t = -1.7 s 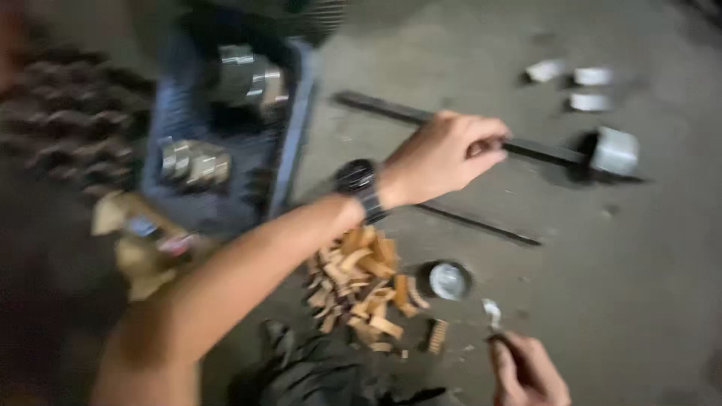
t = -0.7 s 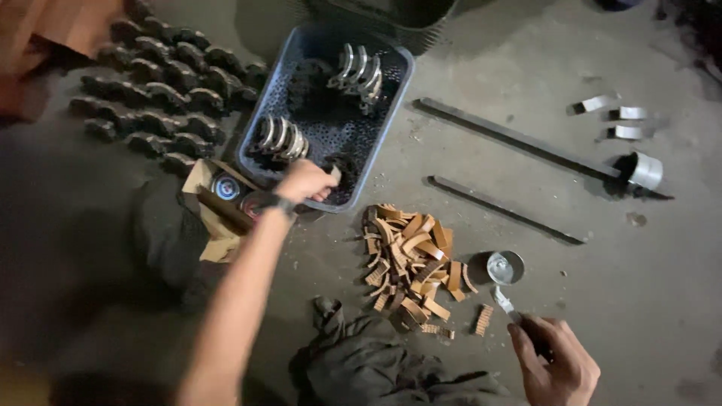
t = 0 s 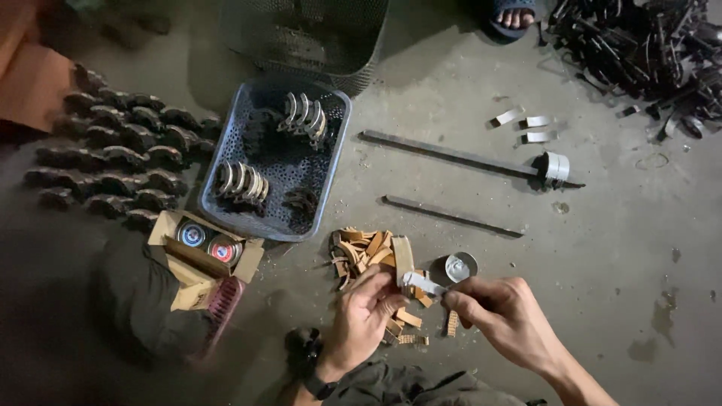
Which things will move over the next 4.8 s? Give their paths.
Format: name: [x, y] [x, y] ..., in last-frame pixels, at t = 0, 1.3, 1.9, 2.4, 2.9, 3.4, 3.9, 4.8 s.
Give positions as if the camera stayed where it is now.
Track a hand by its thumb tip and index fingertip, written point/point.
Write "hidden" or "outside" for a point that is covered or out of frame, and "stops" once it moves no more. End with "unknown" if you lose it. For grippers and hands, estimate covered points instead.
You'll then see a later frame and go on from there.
small metal spatula: [431, 286] [439, 304] [453, 300] [468, 268] [531, 289] [525, 180] [541, 185] [400, 213]
curved metal brake shoe: [403, 262] [418, 281] [435, 306] [452, 287] [517, 162] [520, 158] [542, 160] [551, 161]
curved metal brake shoe: [552, 166] [552, 166] [552, 166] [552, 166] [552, 166] [538, 160] [551, 166] [565, 163]
left hand: [407, 293]/[403, 283] [414, 328]/[404, 312] [415, 345]/[409, 328] [431, 333]/[434, 325] [498, 185]/[497, 176] [501, 182]/[499, 173] [521, 185]/[520, 174] [306, 213]/[292, 209]
right hand: [453, 297]/[451, 305] [460, 316]/[460, 304] [471, 306]/[467, 313] [480, 288]/[481, 275] [527, 303]/[523, 295] [529, 188]/[537, 188] [538, 189]/[543, 195] [415, 229]/[412, 213]

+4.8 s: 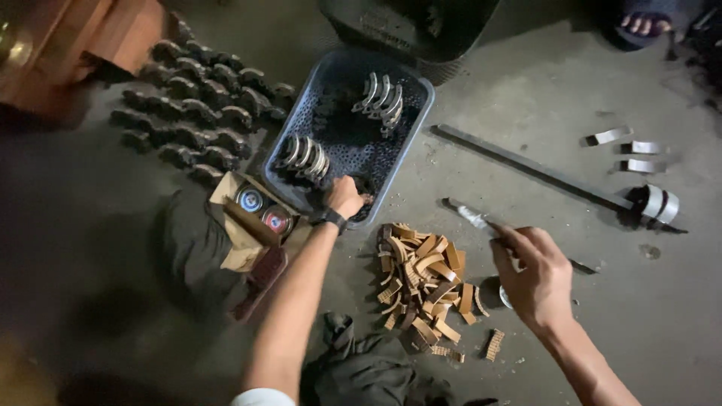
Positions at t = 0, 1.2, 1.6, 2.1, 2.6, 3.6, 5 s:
small metal spatula: [483, 223] [501, 334] [518, 337] [520, 334] [536, 334] [687, 307] [503, 296]
curved metal brake shoe: [365, 197] [516, 310] [500, 298] [518, 313] [533, 346] [616, 216] [634, 192]
curved metal brake shoe: hidden [383, 179] [383, 179] [383, 179] [383, 179] hidden [354, 189]
left hand: [367, 198]/[354, 190] [498, 355]/[499, 338] [487, 343]/[468, 333] [494, 356]/[496, 334] [492, 370]/[500, 351] [586, 234]/[586, 224] [354, 193]/[351, 189]
right hand: [497, 245]/[497, 226] [527, 350]/[529, 364] [551, 361]/[549, 346] [546, 354]/[546, 340] [560, 347]/[555, 360] [675, 328]/[671, 317] [512, 314]/[520, 301]

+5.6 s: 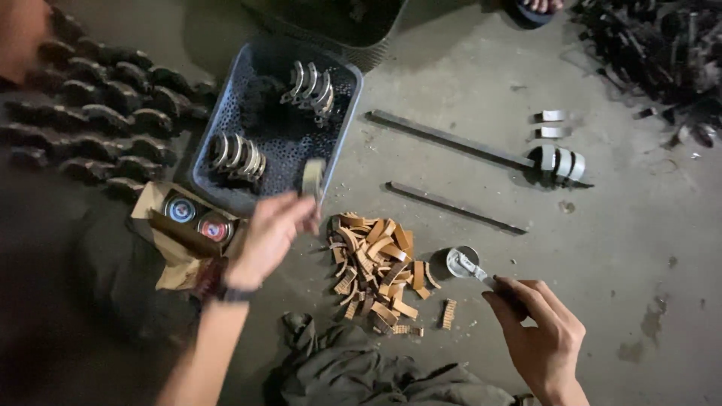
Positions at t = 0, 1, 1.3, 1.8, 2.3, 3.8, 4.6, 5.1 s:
small metal spatula: [479, 274] [487, 330] [480, 348] [489, 336] [498, 333] [497, 341] [495, 343] [471, 352]
curved metal brake shoe: [312, 180] [463, 306] [469, 311] [478, 330] [486, 351] [493, 361] [491, 342] [491, 334]
left hand: [308, 205]/[319, 205] [459, 354]/[445, 336] [466, 361]/[452, 338] [456, 371]/[452, 347] [456, 387]/[456, 364] [459, 391]/[454, 368] [463, 383]/[450, 359] [468, 374]/[456, 351]
right hand: [491, 294]/[501, 276] [516, 353]/[513, 343] [502, 365]/[507, 357] [511, 351]/[509, 344] [518, 341]/[523, 372] [516, 350]/[518, 374] [524, 364]/[517, 359] [493, 364]/[489, 369]

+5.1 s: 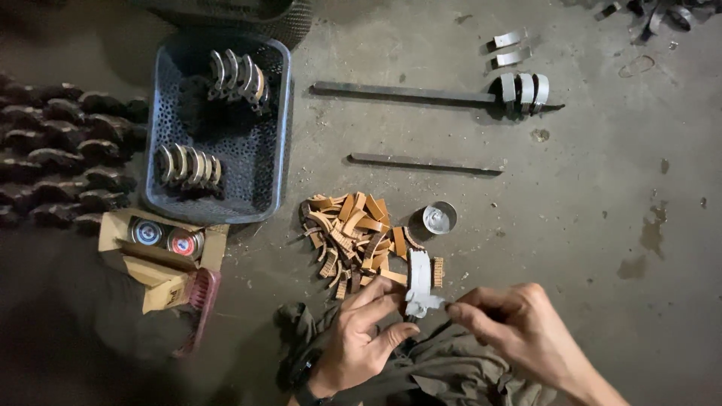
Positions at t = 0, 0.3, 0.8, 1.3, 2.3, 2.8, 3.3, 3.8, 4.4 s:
small metal spatula: [435, 303] [439, 306] [436, 303] [450, 291] [489, 218] [517, 240] [525, 222] [461, 224] [457, 225]
curved metal brake shoe: [420, 282] [409, 275] [416, 280] [428, 302] [429, 217] [477, 92] [490, 93] stops
left hand: [421, 326]/[410, 306] [413, 319]/[405, 304] [418, 323]/[409, 301] [416, 337]/[410, 320] [417, 258]/[420, 245] [470, 119]/[463, 110] [468, 134]/[468, 116] [426, 256]/[425, 203] [430, 240]/[439, 201]
right hand: [457, 310]/[456, 315] [470, 319]/[470, 314] [457, 312]/[457, 301] [470, 298]/[471, 307] [495, 242]/[493, 231] [512, 264]/[507, 255] [522, 246]/[519, 236] [479, 238]/[481, 235] [475, 237]/[482, 240]

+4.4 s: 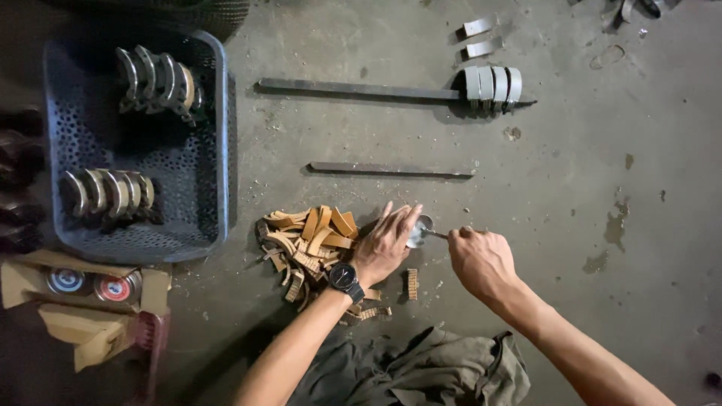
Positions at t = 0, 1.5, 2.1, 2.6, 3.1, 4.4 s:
small metal spatula: [435, 233] [420, 239] stops
pile of tan brake lining strips: [316, 253] [318, 269] [309, 272] [312, 263] [305, 267] [292, 281]
left hand: [407, 242]/[415, 205] [336, 228]/[341, 222] [292, 255]/[292, 239] [333, 240]/[334, 230] [340, 261]/[345, 252] [331, 284]/[329, 274]
right hand: [454, 243]/[462, 245] [434, 256]/[444, 246] [433, 257]/[440, 245] stops

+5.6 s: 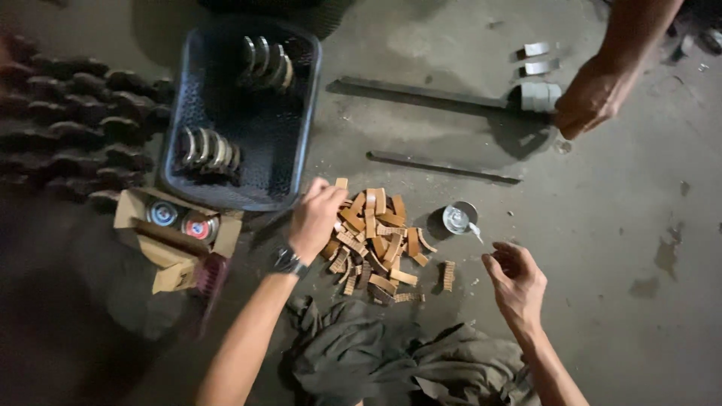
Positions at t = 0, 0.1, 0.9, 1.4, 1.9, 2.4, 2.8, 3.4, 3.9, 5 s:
small metal spatula: [474, 229] [474, 229] [477, 239] [488, 235] [467, 257] [451, 256] [452, 263] [528, 233] [472, 237] [446, 260]
tan curved brake lining strip: hidden [353, 202] [371, 233] [407, 235] [429, 239] [433, 251] [437, 257] [438, 262] [448, 274] [432, 246]
left hand: [340, 197]/[344, 191] [343, 208]/[348, 198] [363, 243]/[358, 232] [392, 242]/[389, 223] [422, 271]/[406, 251] [427, 279]/[408, 270] [433, 288]/[416, 273] [419, 277]/[416, 252] [438, 283]/[430, 243] [424, 273]/[406, 263]
right hand: [488, 256]/[497, 246] [485, 254]/[492, 246] [484, 257]/[492, 248] [500, 258]/[484, 255] [485, 276]/[470, 290] [473, 274]/[461, 280] [470, 283]/[469, 278] [537, 259]/[524, 254] [477, 263]/[474, 252] [463, 278]/[461, 274]

